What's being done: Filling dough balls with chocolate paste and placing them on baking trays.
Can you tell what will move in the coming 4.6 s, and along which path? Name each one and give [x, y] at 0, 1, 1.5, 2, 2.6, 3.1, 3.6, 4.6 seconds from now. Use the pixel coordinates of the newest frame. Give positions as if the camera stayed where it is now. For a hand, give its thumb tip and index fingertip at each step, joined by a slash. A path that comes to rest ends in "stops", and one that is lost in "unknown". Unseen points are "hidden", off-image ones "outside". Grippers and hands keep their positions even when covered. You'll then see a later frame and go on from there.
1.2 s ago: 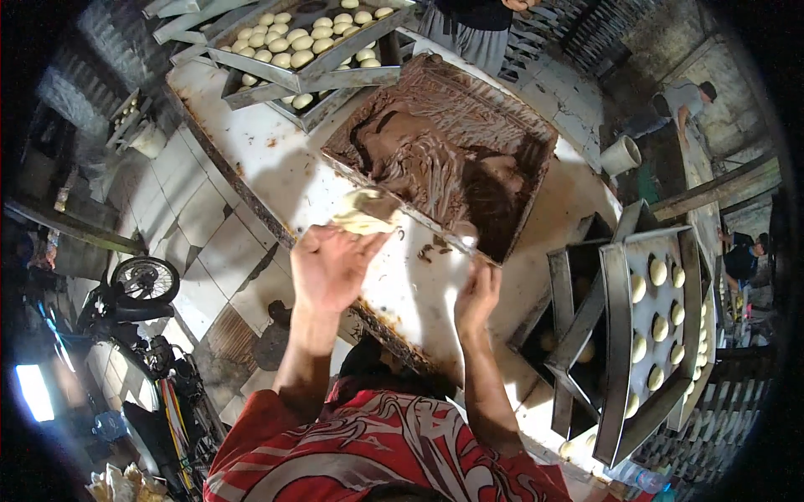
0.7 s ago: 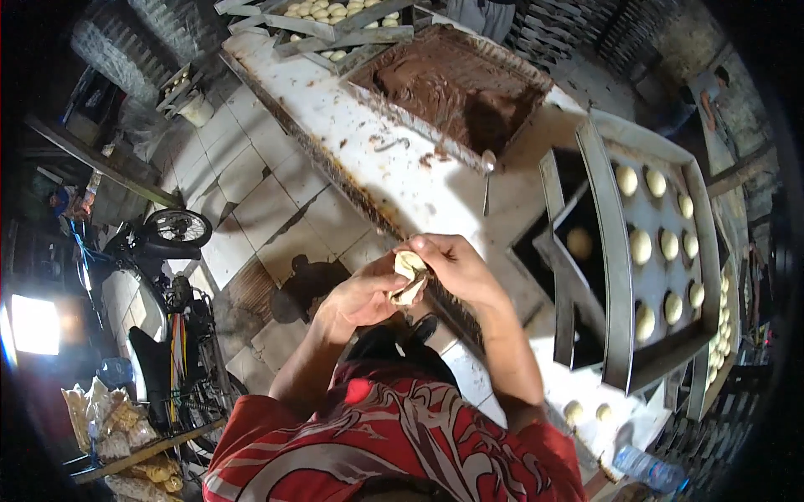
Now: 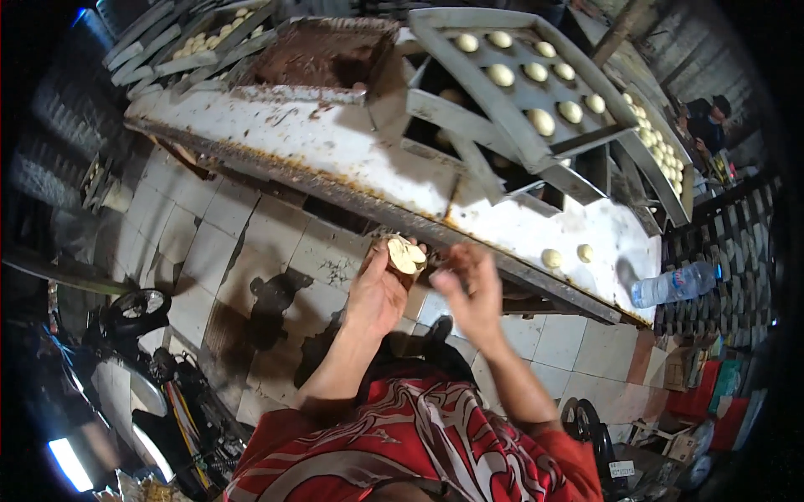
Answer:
chocolate-filled dough ball: [404, 255] [575, 257] [597, 270] hidden hidden [652, 3] [519, 37] [519, 37]
pale dough ball: [545, 49] [545, 49] [545, 49] [545, 49] [536, 45] outside [346, 236] [321, 126]
left hand: [384, 246]/[402, 239] [579, 255]/[577, 238] [585, 272]/[589, 257] [567, 226]/[558, 203] [553, 47]/[554, 43] outside [342, 226]/[346, 221] [314, 132]/[314, 119]
right hand: [438, 274]/[455, 251] [570, 274]/[576, 266] [614, 275]/[612, 275] [572, 275]/[575, 271] [578, 281]/[584, 269] outside [631, 52]/[620, 38] [321, 85]/[322, 86]

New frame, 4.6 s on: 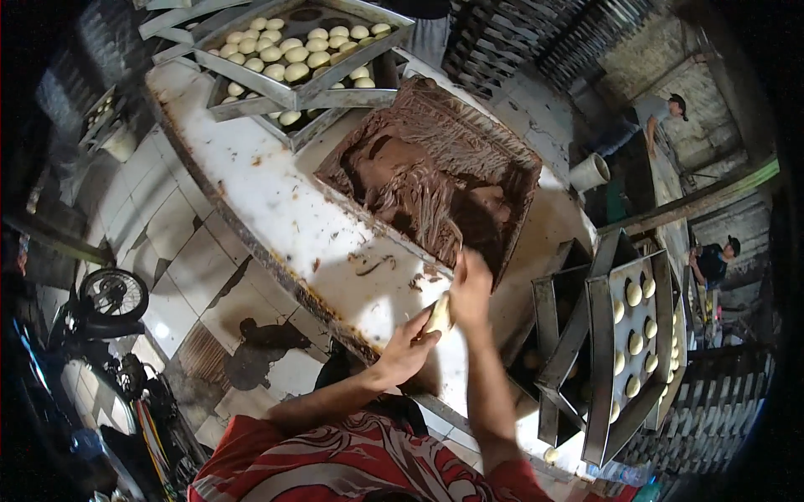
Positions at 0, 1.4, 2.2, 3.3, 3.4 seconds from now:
pale dough ball: [438, 315] [426, 366] [451, 479] hidden hidden
metal spoon: [457, 243] [491, 317] hidden hidden hidden
left hand: [437, 338]/[437, 307] [426, 380]/[441, 357] [454, 479]/[459, 472] [655, 370]/[658, 354] [661, 341]/[664, 324]
right hand: [460, 258]/[458, 254] [474, 353]/[480, 337] [464, 498]/[469, 490] [564, 449]/[565, 449] [565, 451]/[567, 451]

